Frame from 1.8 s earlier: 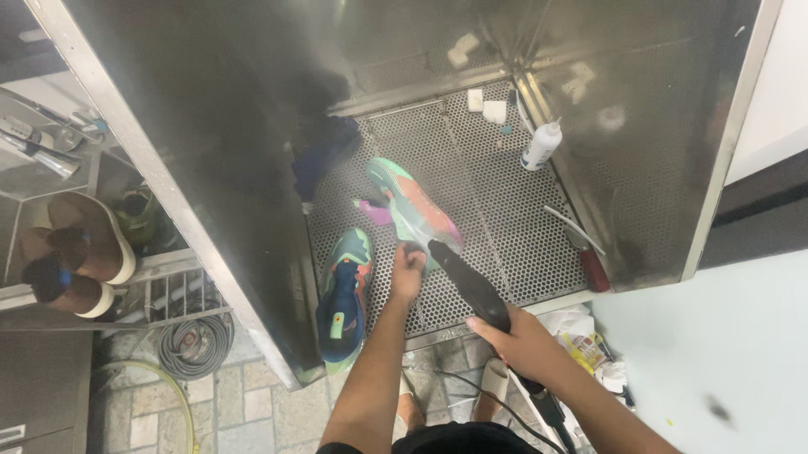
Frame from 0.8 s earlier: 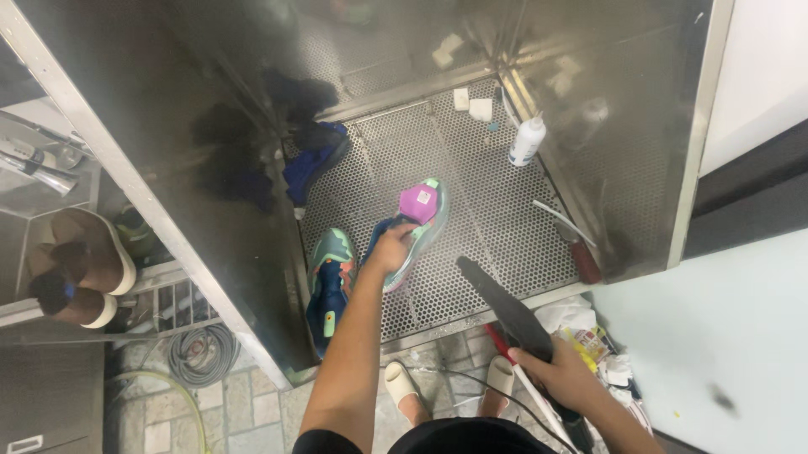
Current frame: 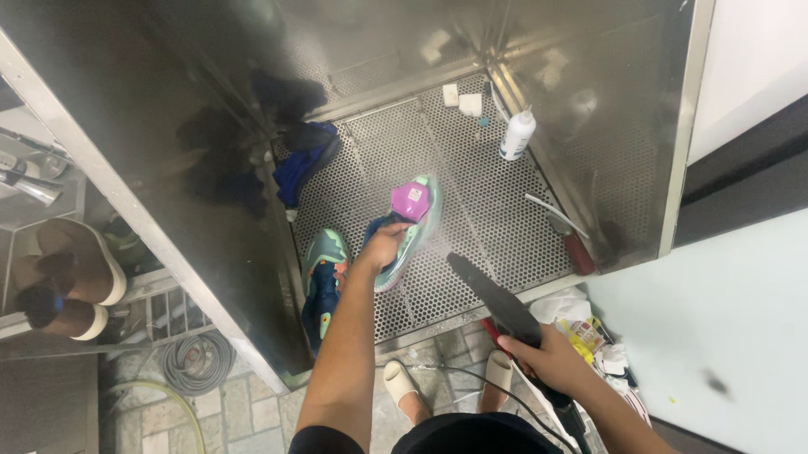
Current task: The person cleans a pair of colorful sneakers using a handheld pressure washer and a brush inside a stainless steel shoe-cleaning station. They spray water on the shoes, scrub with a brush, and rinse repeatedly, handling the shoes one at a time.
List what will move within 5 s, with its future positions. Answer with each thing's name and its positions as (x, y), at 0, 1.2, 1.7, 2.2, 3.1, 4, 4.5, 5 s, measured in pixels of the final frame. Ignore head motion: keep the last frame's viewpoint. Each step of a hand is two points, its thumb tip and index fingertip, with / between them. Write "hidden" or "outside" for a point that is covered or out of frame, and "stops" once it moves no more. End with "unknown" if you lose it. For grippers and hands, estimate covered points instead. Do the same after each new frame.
green, orange and pink sneaker: (403, 232) (450, 247) stops
black pressure washer gun with yellow trigger: (513, 317) (545, 316) (546, 315) (539, 315) (533, 304) (532, 301) stops
left hand: (404, 234)/(410, 227) (425, 231)/(415, 221) (418, 211)/(425, 205) (415, 214)/(422, 204) (427, 233)/(425, 199) (424, 233)/(424, 201) (430, 226)/(433, 205) (431, 224)/(433, 205)
right hand: (503, 343)/(520, 361) (537, 342)/(541, 348) (535, 341)/(544, 356) (526, 339)/(544, 361) (521, 332)/(537, 351) (521, 330)/(533, 346) stops

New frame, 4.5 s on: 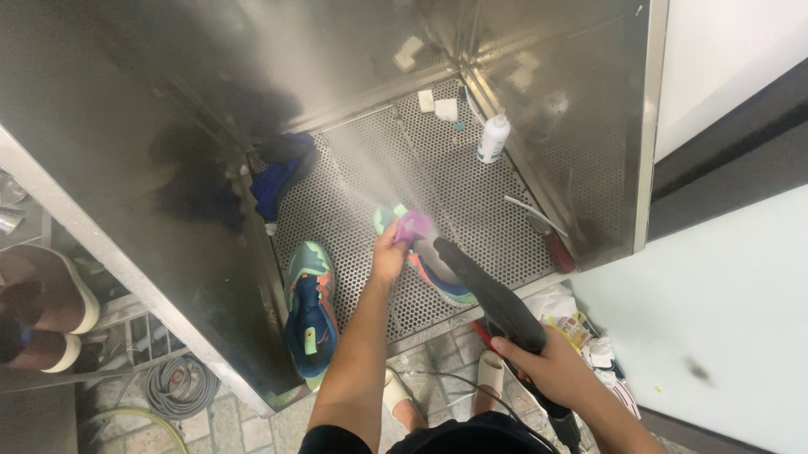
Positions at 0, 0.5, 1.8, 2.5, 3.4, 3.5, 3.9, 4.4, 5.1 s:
green, orange and pink sneaker: (425, 255) (425, 254) (425, 254) (425, 251) (434, 250) (434, 248) (429, 202) (409, 224) (386, 226)
black pressure washer gun with yellow trigger: (508, 311) (508, 309) (507, 305) (505, 304) (545, 322) (544, 329) (563, 331) (533, 335) (526, 323)
left hand: (409, 238)/(411, 216) (410, 236)/(411, 217) (405, 221)/(402, 208) (404, 221)/(401, 208) (429, 241)/(430, 215) (438, 238)/(446, 221) (414, 225)/(416, 210) (413, 248)/(408, 204) (391, 241)/(380, 209)
right hand: (496, 343)/(506, 356) (497, 342)/(511, 358) (496, 338)/(509, 351) (492, 340)/(505, 350) (535, 354)/(540, 357) (536, 362)/(540, 364) (551, 364)/(553, 368) (523, 360)/(530, 365) (512, 344)/(519, 349)

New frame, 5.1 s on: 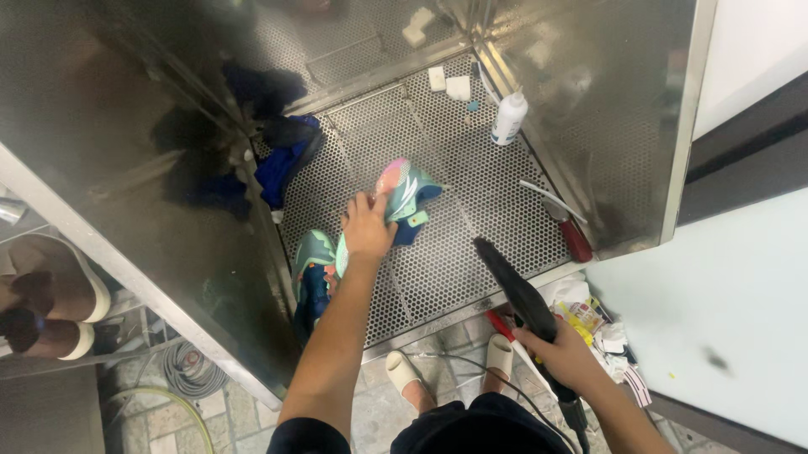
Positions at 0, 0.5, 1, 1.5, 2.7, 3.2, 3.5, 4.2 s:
green, orange and pink sneaker: (390, 211) (384, 201) (371, 211) (372, 224) (377, 223) stops
black pressure washer gun with yellow trigger: (533, 311) (533, 288) (519, 292) (530, 291) (494, 303) (494, 301) (492, 307) (491, 300)
left hand: (396, 225)/(384, 193) (394, 206)/(390, 172) (412, 244)/(409, 212) (397, 260)/(392, 249) (392, 242)/(384, 214) (397, 243)/(386, 214) (395, 239)/(386, 212) (393, 236)/(385, 211)
right hand: (518, 333)/(525, 337) (521, 321)/(529, 327) (513, 322)/(520, 329) (524, 315)/(532, 325) (480, 323)/(490, 333) (482, 325)/(491, 330) (480, 330)/(496, 343) (478, 319)/(490, 335)

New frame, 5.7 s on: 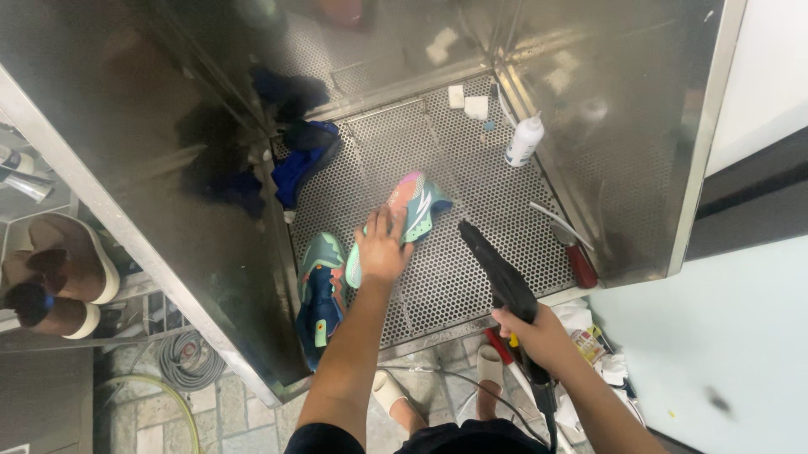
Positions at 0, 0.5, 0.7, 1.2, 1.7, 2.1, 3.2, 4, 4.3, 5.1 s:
green, orange and pink sneaker: (396, 219) (409, 217) (406, 219) (412, 214) (417, 212) (413, 210) (403, 225) (414, 236) stops
black pressure washer gun with yellow trigger: (511, 288) (547, 306) (547, 319) (540, 304) (481, 294) (509, 285) (547, 340) (531, 329) (552, 295) (496, 179)
left hand: (409, 245)/(399, 209) (394, 228)/(408, 207) (402, 231)/(391, 223) (418, 232)/(419, 225) (422, 233)/(420, 222) (420, 231)/(420, 222) (401, 232)/(376, 204) (407, 282)/(397, 225) (405, 286)/(399, 226) (395, 280)/(378, 256)
right hand: (497, 314)/(503, 325) (534, 335)/(547, 340) (536, 343)/(554, 353) (532, 331)/(551, 338) (481, 324)/(494, 321) (503, 317)/(518, 314) (535, 369)/(546, 373) (522, 355)/(534, 364) (538, 323)/(541, 328) (502, 189)/(497, 190)

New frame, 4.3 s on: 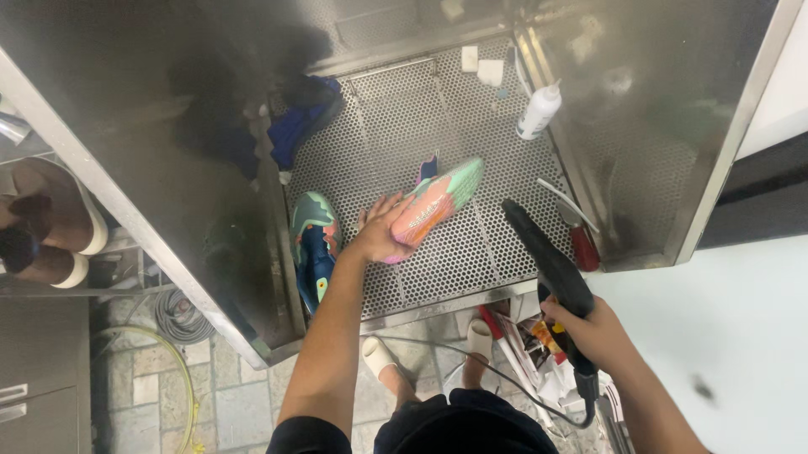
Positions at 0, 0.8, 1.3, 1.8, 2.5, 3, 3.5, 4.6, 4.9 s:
green, orange and pink sneaker: (429, 208) (426, 207) (419, 215) (429, 232) stops
black pressure washer gun with yellow trigger: (563, 280) (516, 159) stops
small white sponge: hidden hidden hidden hidden hidden outside outside (148, 268) (131, 269)
left hand: (413, 259)/(412, 197) (403, 252)/(388, 225) (402, 262)/(381, 236) (366, 416)/(365, 407) outside outside outside outside outside
right hand: (546, 306)/(548, 312) (521, 169)/(516, 171) (544, 207)/(544, 194) (435, 390)/(426, 380) outside (55, 407)/(47, 399) outside (79, 276)/(95, 269) (63, 255)/(64, 266)

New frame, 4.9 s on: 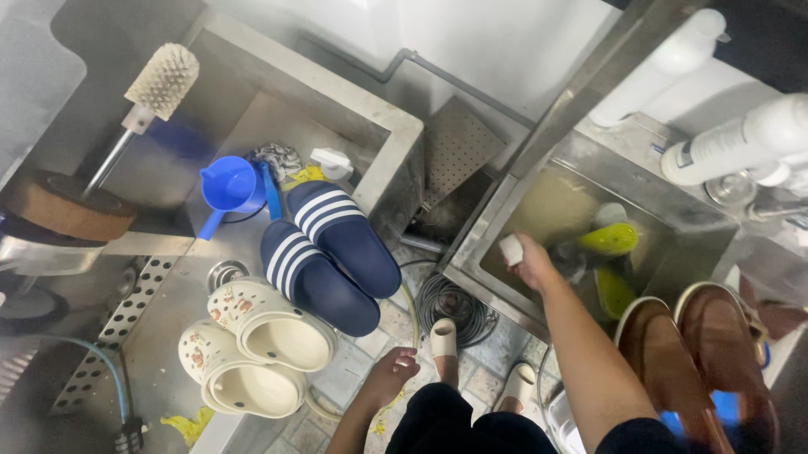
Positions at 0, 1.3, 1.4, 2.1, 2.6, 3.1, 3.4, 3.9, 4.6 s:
small white sponge: (510, 250) outside outside outside outside outside outside outside outside
left hand: (417, 368)/(413, 353) outside outside outside outside outside outside outside outside
right hand: (516, 233)/(503, 239) outside outside outside outside outside outside outside outside

